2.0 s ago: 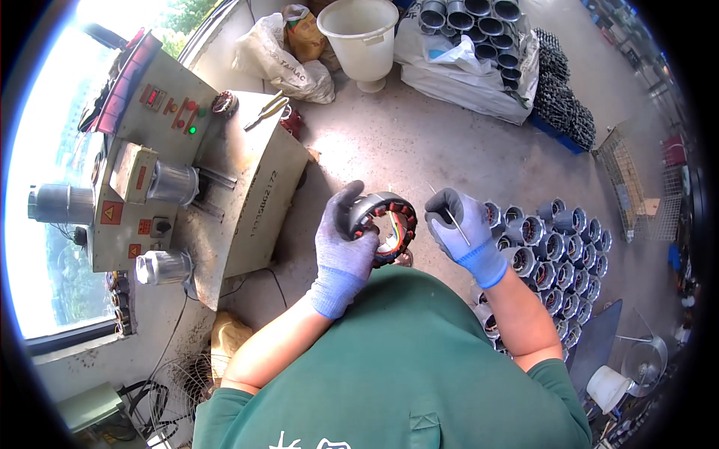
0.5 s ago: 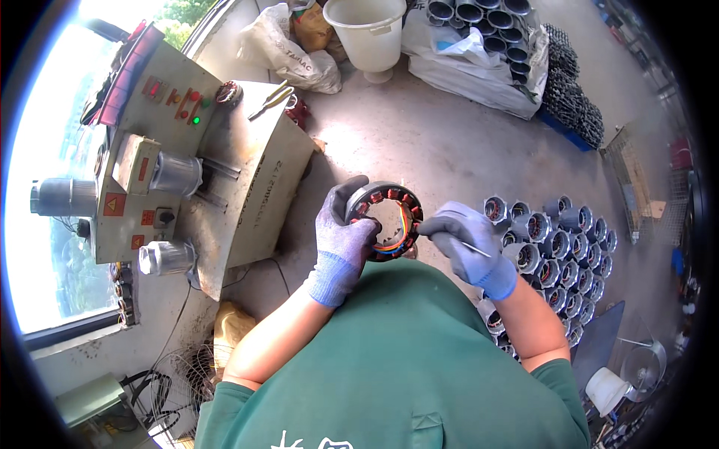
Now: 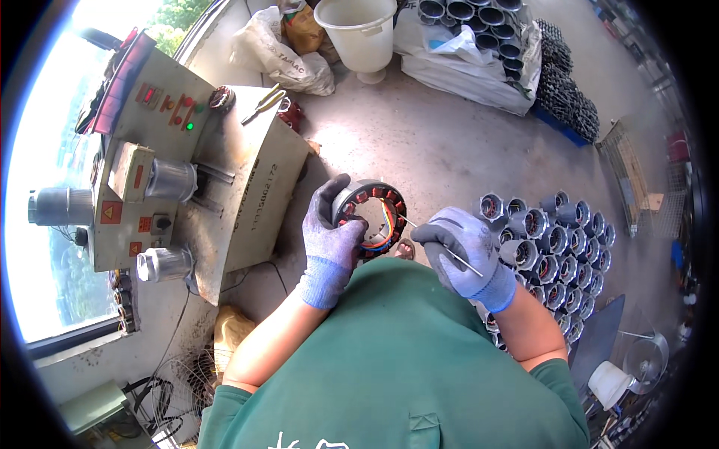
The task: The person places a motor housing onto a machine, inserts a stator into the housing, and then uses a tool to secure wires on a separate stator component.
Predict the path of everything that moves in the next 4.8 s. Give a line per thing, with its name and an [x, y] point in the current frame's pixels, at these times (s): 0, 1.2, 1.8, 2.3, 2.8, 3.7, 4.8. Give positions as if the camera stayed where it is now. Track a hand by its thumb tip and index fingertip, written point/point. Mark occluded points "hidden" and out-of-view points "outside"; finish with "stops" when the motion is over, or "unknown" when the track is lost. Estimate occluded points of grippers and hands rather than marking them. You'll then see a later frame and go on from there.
ring stator with copper coils and colored wires: [370, 219] [359, 215] [361, 223] [368, 225] [362, 219] [325, 212] [228, 181]
thin metal rod tool: [443, 246] [468, 236] [457, 251] [438, 259] [434, 265] [411, 202] [261, 134]
left hand: [358, 224]/[346, 181] [350, 220]/[336, 182] [346, 228]/[331, 179] [352, 235]/[338, 185] [354, 228]/[333, 180] [307, 222]/[302, 175] [221, 190]/[217, 167]
right hand: [435, 246]/[425, 236] [450, 243]/[440, 234] [445, 256]/[434, 250] [427, 257]/[414, 251] [425, 269]/[412, 254] [405, 204]/[385, 190] [251, 147]/[255, 141]

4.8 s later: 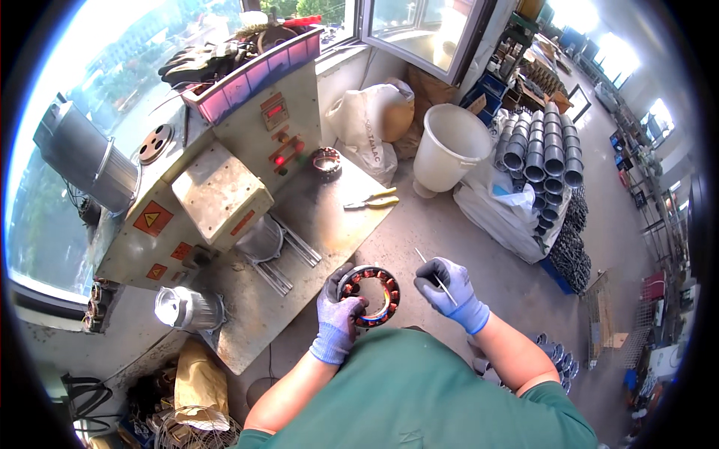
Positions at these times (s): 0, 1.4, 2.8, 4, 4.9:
ring stator with copper coils and colored wires: [368, 295] [347, 240] hidden [327, 426] [305, 430]
yellow-handled pliers: [372, 201] [372, 201] [372, 201] [287, 194] [362, 214]
ribbed aluminum motor housing: [262, 238] [262, 238] [262, 238] [262, 238] [325, 206]
left hand: [361, 303]/[351, 269] [328, 246]/[324, 233] [364, 212]/[355, 183] [323, 411]/[313, 408] [304, 415]/[299, 411]
right hand: [420, 281]/[423, 276] [348, 233]/[322, 225] [371, 204]/[366, 197] [306, 194]/[297, 190] [379, 227]/[374, 219]

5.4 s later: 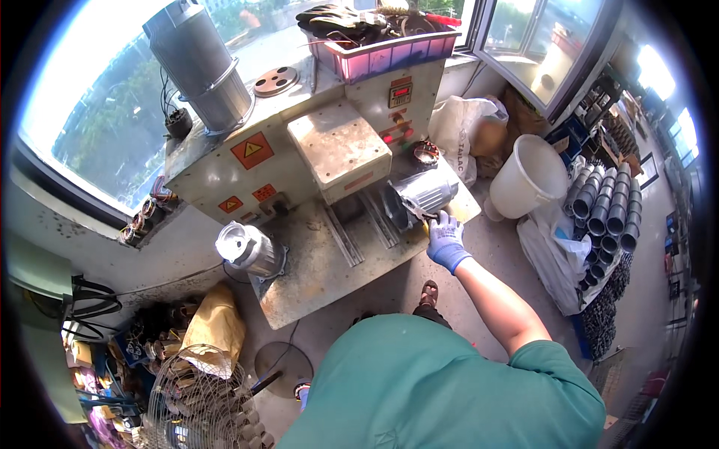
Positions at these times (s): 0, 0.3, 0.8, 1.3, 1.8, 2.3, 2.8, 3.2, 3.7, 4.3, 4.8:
ring stator with copper coils and colored wires: [301, 391] [302, 388] [332, 292] [438, 199] [432, 217] stops
yellow-handled pliers: [424, 221] [421, 223] [489, 198] [492, 190] stops
ribbed aluminum motor housing: [421, 195] [420, 195] [449, 183] stops
left hand: [311, 379]/[308, 374] [311, 376]/[309, 372] [348, 299]/[351, 286] [443, 213]/[445, 210] [451, 224]/[448, 222] [452, 225]/[446, 224] [445, 227]/[438, 226] [436, 225]/[429, 223] [432, 223]/[427, 220] [448, 222]/[439, 224] [446, 223]/[437, 227]
right hand: [435, 241]/[435, 224] [430, 238]/[432, 221] [490, 224]/[483, 212] [500, 217]/[490, 210] [505, 215]/[494, 209] stops

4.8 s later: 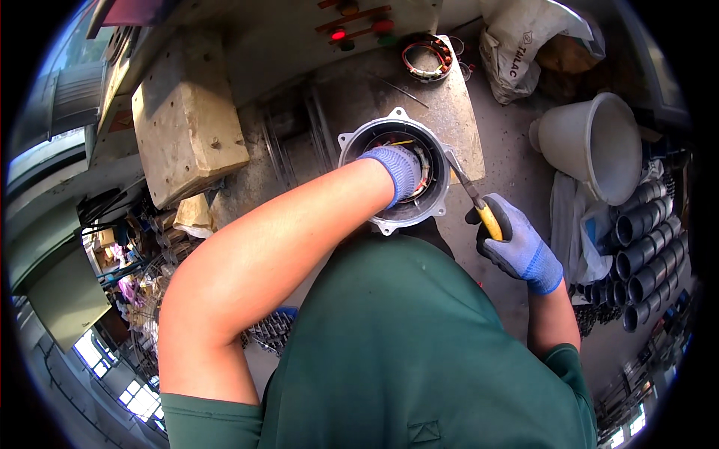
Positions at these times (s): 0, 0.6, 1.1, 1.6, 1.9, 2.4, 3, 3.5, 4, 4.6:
ring stator with copper coils and colored wires: [399, 168] [398, 167] [394, 166] [392, 165] [396, 162] [397, 157] [393, 154] [386, 159] [384, 153] [391, 163]
yellow-handled pliers: [477, 201] [475, 199] [480, 193] [474, 171] [481, 181] [380, 246] [469, 206] [439, 180] [482, 197] [487, 209]
left hand: [412, 185]/[404, 177] [403, 193]/[396, 189] [397, 186]/[392, 178] [398, 180]/[394, 175] [399, 178]/[396, 173] [395, 169]/[393, 166] [390, 176]/[387, 175] [386, 177]/[383, 177] [377, 171]/[376, 170] [394, 178]/[398, 180]
right hand: [487, 244]/[477, 215] [486, 243]/[476, 217] [488, 233]/[478, 202] [442, 203]/[444, 190] [464, 213]/[464, 198] [405, 251]/[401, 236] [461, 232]/[464, 219] [434, 211]/[438, 194] [491, 236]/[481, 200] [495, 245]/[487, 213]

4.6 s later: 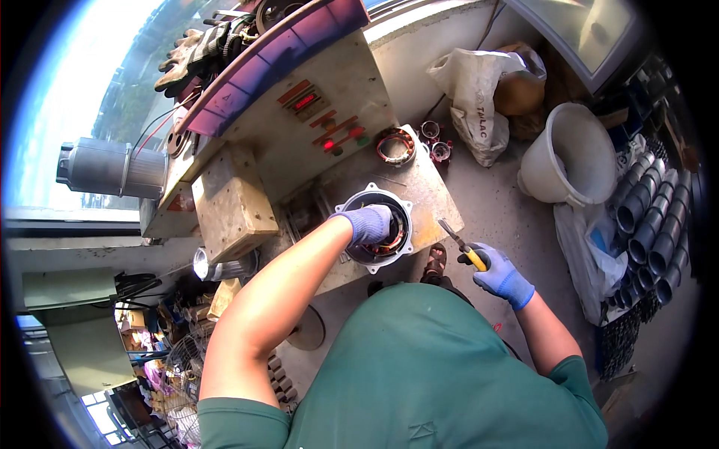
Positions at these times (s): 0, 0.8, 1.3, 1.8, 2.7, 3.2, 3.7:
yellow-handled pliers: [464, 247] [455, 272] [477, 296] [485, 294] [494, 252] [430, 174] [391, 150]
ribbed aluminum motor housing: [224, 265] [224, 265] [225, 263] [231, 287] [304, 224] [304, 218] [311, 219]
left hand: [385, 241]/[389, 243] [287, 299]/[276, 281] [229, 266]/[216, 264] [213, 298]/[207, 296] [291, 233]/[276, 219] [288, 241]/[271, 227] [311, 331]/[310, 330]
right hand: [480, 273]/[466, 250] [461, 305]/[452, 285] [468, 328]/[467, 303] [474, 326]/[476, 301] [489, 284]/[486, 269] [441, 193]/[442, 187] [389, 158]/[399, 153]

